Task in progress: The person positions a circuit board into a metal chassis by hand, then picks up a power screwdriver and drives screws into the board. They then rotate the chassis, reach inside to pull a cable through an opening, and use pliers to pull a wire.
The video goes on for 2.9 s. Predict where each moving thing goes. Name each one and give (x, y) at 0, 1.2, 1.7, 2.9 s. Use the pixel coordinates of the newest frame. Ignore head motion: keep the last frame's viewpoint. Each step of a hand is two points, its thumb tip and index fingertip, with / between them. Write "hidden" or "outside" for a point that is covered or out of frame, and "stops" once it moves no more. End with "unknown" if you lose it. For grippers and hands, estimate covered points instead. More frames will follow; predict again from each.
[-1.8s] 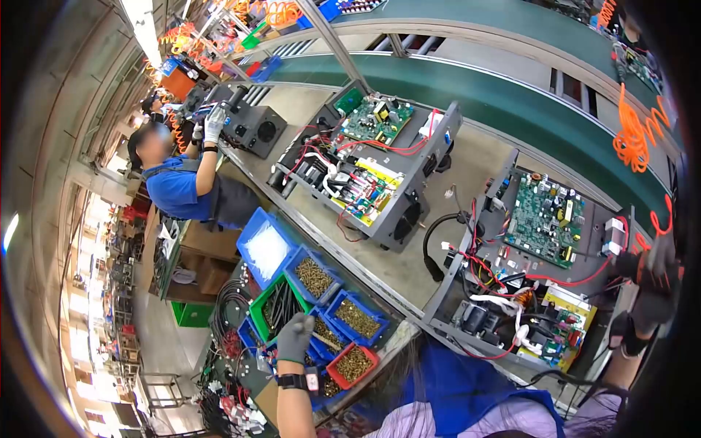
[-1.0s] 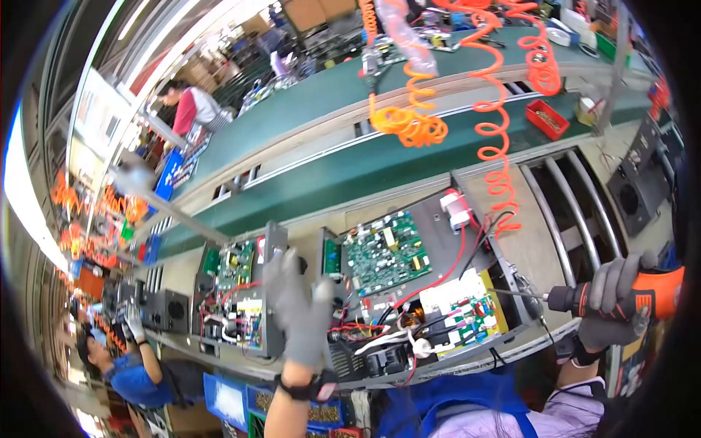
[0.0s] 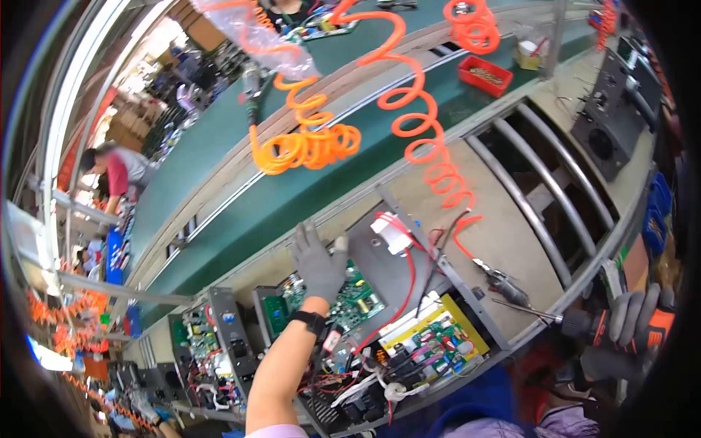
left hand: (338, 240)/(307, 223) (368, 323)/(341, 301) (311, 419)/(283, 420) (249, 394)/(221, 394)
right hand: (645, 329)/(657, 278) (646, 299)/(646, 295) (574, 300)/(575, 278) (494, 297)/(493, 271)

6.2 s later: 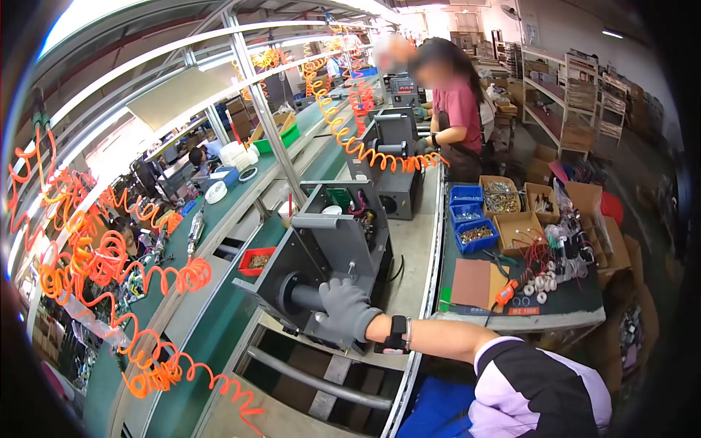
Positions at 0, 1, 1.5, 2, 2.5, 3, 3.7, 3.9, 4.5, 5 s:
tall gray chassis with spool holder and motor: (326, 261) (313, 296) (294, 341) (309, 341) (303, 337) (295, 335) (299, 342) stops
black cable: (398, 269) (398, 269) (398, 269) (398, 269) (398, 269) (373, 358) (348, 384) (348, 381) (362, 374) (358, 371)
left hand: outside/(250, 434) (309, 329)/(317, 329) (275, 401)/(284, 393) (288, 398)/(287, 390) (297, 388)/(290, 384) (292, 386)/(288, 384) (299, 392)/(291, 389) stops
right hand: (323, 315)/(331, 292) (309, 359)/(311, 344) (279, 426)/(276, 402) (461, 347)/(461, 328) (424, 330)/(416, 321) (401, 406)/(408, 408) (326, 411)/(326, 416) (327, 417)/(333, 424) (341, 406)/(336, 407) (331, 405)/(338, 408)

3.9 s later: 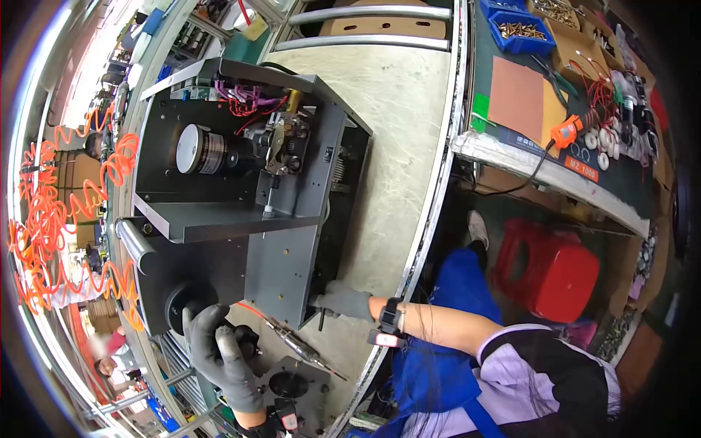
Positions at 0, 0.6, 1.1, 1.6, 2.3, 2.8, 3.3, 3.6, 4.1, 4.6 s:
tall gray chassis with spool holder and motor: (246, 203) (245, 203) (247, 201) (248, 204) (246, 203) (248, 204) (247, 202) (247, 199) (230, 214) (226, 222)
black cable: (324, 263) (347, 248) (338, 241) (333, 237) (336, 237) (335, 238) (336, 234) (337, 235) stops
left hand: (220, 328)/(222, 312) (226, 331)/(222, 317) (226, 332)/(222, 316) (228, 331)/(222, 315) (228, 330)/(224, 317) (232, 329)/(228, 321) (233, 329)/(229, 322) (233, 329)/(227, 322) (225, 334)/(211, 325) (331, 292)/(339, 288)
right hand: (312, 303)/(321, 310) (329, 285)/(324, 284) (317, 281)/(328, 282) (314, 282)/(321, 279) (304, 288)/(316, 290) (314, 291)/(321, 289) (313, 298)/(318, 299) (313, 295)/(313, 293) (304, 289)/(308, 290) (492, 217)/(483, 209)

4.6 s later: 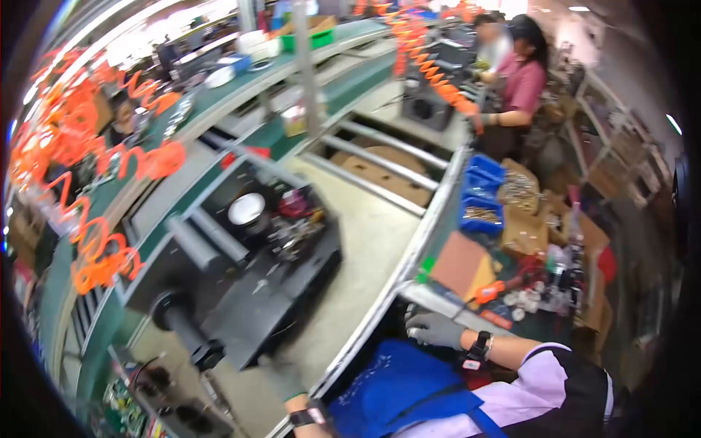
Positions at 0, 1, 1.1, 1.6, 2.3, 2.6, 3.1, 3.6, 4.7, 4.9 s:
black cable: (289, 320) (288, 323) (289, 322) (289, 324) (288, 326) (288, 326) (287, 329) (288, 325) (283, 339) (283, 339)
green-handled pliers: (493, 251) (493, 251) (493, 251) (469, 238) (411, 271) (398, 274) (358, 316) (342, 350) (275, 369) (275, 368)
left hand: (269, 358)/(275, 358) (261, 351)/(254, 342) (257, 351)/(249, 342) (270, 349)/(261, 346) (274, 348)/(261, 346) (265, 347)/(257, 341) (269, 351)/(259, 342) (275, 351)/(270, 345) outside outside
right hand: (412, 332)/(407, 328) (499, 250)/(501, 250) (502, 248)/(503, 247) (478, 240)/(469, 239) (427, 292)/(410, 277) (418, 297)/(400, 284) (386, 335)/(367, 329) (365, 364)/(351, 362) (265, 379)/(268, 378) (266, 377)/(267, 377)

